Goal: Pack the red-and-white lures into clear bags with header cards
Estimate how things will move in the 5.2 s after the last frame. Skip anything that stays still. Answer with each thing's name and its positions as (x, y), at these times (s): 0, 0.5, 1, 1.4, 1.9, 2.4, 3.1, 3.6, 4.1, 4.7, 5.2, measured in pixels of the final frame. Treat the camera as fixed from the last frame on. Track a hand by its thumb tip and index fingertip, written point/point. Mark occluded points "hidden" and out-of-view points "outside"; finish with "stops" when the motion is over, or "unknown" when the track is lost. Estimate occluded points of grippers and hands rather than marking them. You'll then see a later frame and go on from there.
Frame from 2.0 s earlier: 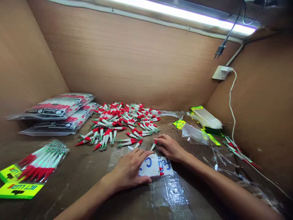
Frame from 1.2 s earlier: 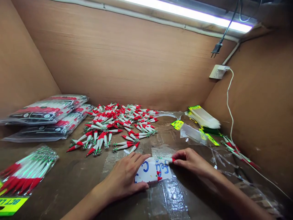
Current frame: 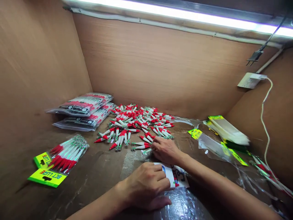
red-and-white lure: (148, 150) (188, 145) (192, 144) (186, 153) (177, 169) hidden hidden hidden hidden hidden hidden
red-and-white lure: (141, 147) (141, 147) (141, 147) (141, 147) (141, 147) (141, 147) (158, 134) (183, 151) (181, 154) (175, 165) hidden
left hand: (172, 204)/(165, 190) (165, 180)/(163, 174) (162, 172)/(163, 168) (167, 187)/(168, 164) (164, 192)/(169, 164) (170, 202)/(169, 167) (170, 201)/(167, 184) (167, 184)/(168, 176) (166, 191)/(165, 173) (163, 189)/(166, 170) (164, 188)/(175, 170)
right hand: (154, 149)/(154, 150) (192, 150)/(186, 146) (197, 152)/(190, 146) (194, 159)/(191, 158) (178, 169)/(173, 168) (172, 156)/(168, 157) (158, 135)/(156, 138) (187, 157)/(187, 153) (189, 158)/(184, 153) (176, 165)/(173, 163) (181, 158)/(177, 155)

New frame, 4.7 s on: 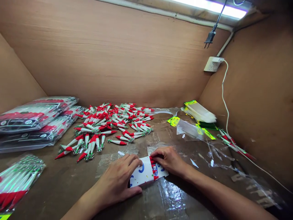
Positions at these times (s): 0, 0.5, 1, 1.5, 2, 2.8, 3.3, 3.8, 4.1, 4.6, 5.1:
white folded card sleeve with blue lettering: (145, 172) (148, 171) (148, 169) (150, 173) (150, 173) (151, 179) (171, 179) (178, 184) (171, 185) (168, 186) (172, 183)
clear bag with yellow header card: (186, 128) (186, 128) (186, 128) (178, 140) (163, 156) (129, 162) (133, 162) (136, 166) (137, 169) stops
left hand: (139, 188)/(142, 168) (141, 187)/(151, 165) (143, 186)/(151, 162) (146, 169)/(152, 145) (153, 153)/(147, 159) (122, 160)/(128, 150) (134, 171)/(139, 160) (139, 179)/(146, 169) (144, 196)/(148, 172) (149, 185)/(152, 171) (146, 194)/(154, 171)
right hand: (153, 159)/(150, 159) (157, 152)/(153, 149) (170, 140)/(168, 137) (166, 145)/(163, 145) (165, 146)/(166, 150) (161, 197)/(135, 180) (178, 196)/(170, 167) (192, 199)/(177, 171) (186, 201)/(171, 174) (183, 201)/(168, 166) (186, 196)/(172, 163)

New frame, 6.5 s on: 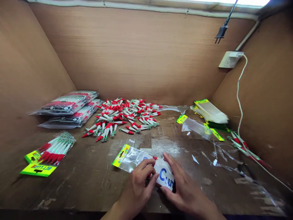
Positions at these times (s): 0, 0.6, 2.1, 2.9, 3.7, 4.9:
white folded card sleeve with blue lettering: (162, 174) (160, 173) (127, 122) (140, 122) (154, 112) (187, 115)
clear bag with yellow header card: (136, 160) (142, 158) (133, 137) (140, 138) (151, 155) (155, 148)
left hand: (156, 175)/(157, 179) (156, 186)/(161, 188) (122, 121)/(135, 112) (138, 131)/(152, 121) (137, 126)/(157, 128) (158, 142)/(158, 137)
right hand: (168, 188)/(166, 156) (165, 191)/(161, 163) (179, 139)/(185, 122) (159, 114)/(157, 94) (163, 101)/(159, 101) (159, 140)/(160, 144)

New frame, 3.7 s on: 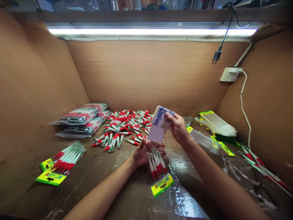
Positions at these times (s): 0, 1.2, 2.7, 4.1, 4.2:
white folded card sleeve with blue lettering: (159, 124) (193, 127) stops
clear bag with yellow header card: (157, 167) (161, 160) (164, 160) (160, 160) (161, 162)
left hand: (144, 137)/(162, 140) (164, 154)/(164, 149) (167, 159)/(165, 160) (163, 156)/(161, 155) (164, 157)/(160, 158)
right hand: (168, 114)/(164, 114) (164, 152)/(166, 156) (169, 146)/(168, 141) (166, 152)/(163, 143) (167, 149)/(164, 144)

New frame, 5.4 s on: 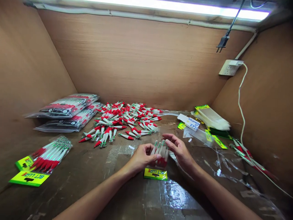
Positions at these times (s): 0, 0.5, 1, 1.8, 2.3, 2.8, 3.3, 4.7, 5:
clear bag with yellow header card: (158, 158) (156, 161) (153, 159) (151, 160) (151, 158) (150, 164) (157, 150) (163, 154) (162, 154)
left hand: (162, 155)/(157, 155) (159, 153)/(157, 153) (151, 169)/(155, 155) (149, 172)/(153, 156) (149, 166)/(152, 158) (151, 160)/(153, 147) (161, 142)/(154, 146) (165, 153)/(160, 153) (164, 151)/(161, 151)
right hand: (165, 141)/(163, 137) (168, 142)/(168, 143) (165, 149)/(163, 151) (168, 149)/(162, 151) (165, 150)/(162, 151) (164, 153)/(157, 150) (171, 139)/(168, 133) (165, 147)/(166, 133) (172, 137)/(172, 129)

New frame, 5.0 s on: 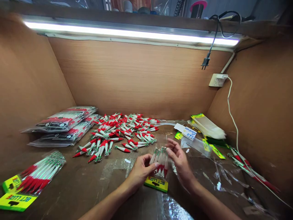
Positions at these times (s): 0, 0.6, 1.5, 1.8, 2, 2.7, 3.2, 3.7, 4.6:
clear bag with yellow header card: (159, 168) (147, 171) (148, 170) (150, 170) (150, 171) (150, 171) (150, 171) (148, 182) (145, 169)
left hand: (160, 164)/(158, 164) (145, 169)/(147, 160) (149, 184)/(151, 167) (150, 185)/(152, 163) (150, 186)/(154, 164) (150, 186)/(151, 163) (150, 187)/(152, 164) (147, 172)/(150, 159) (147, 160)/(149, 161)
right hand: (168, 149)/(168, 140) (163, 161)/(160, 163) (163, 164)/(158, 165) (162, 157)/(158, 156) (161, 159)/(156, 156) (160, 161)/(155, 158) (159, 160)/(155, 157) (157, 163)/(150, 159) (157, 155)/(155, 153)

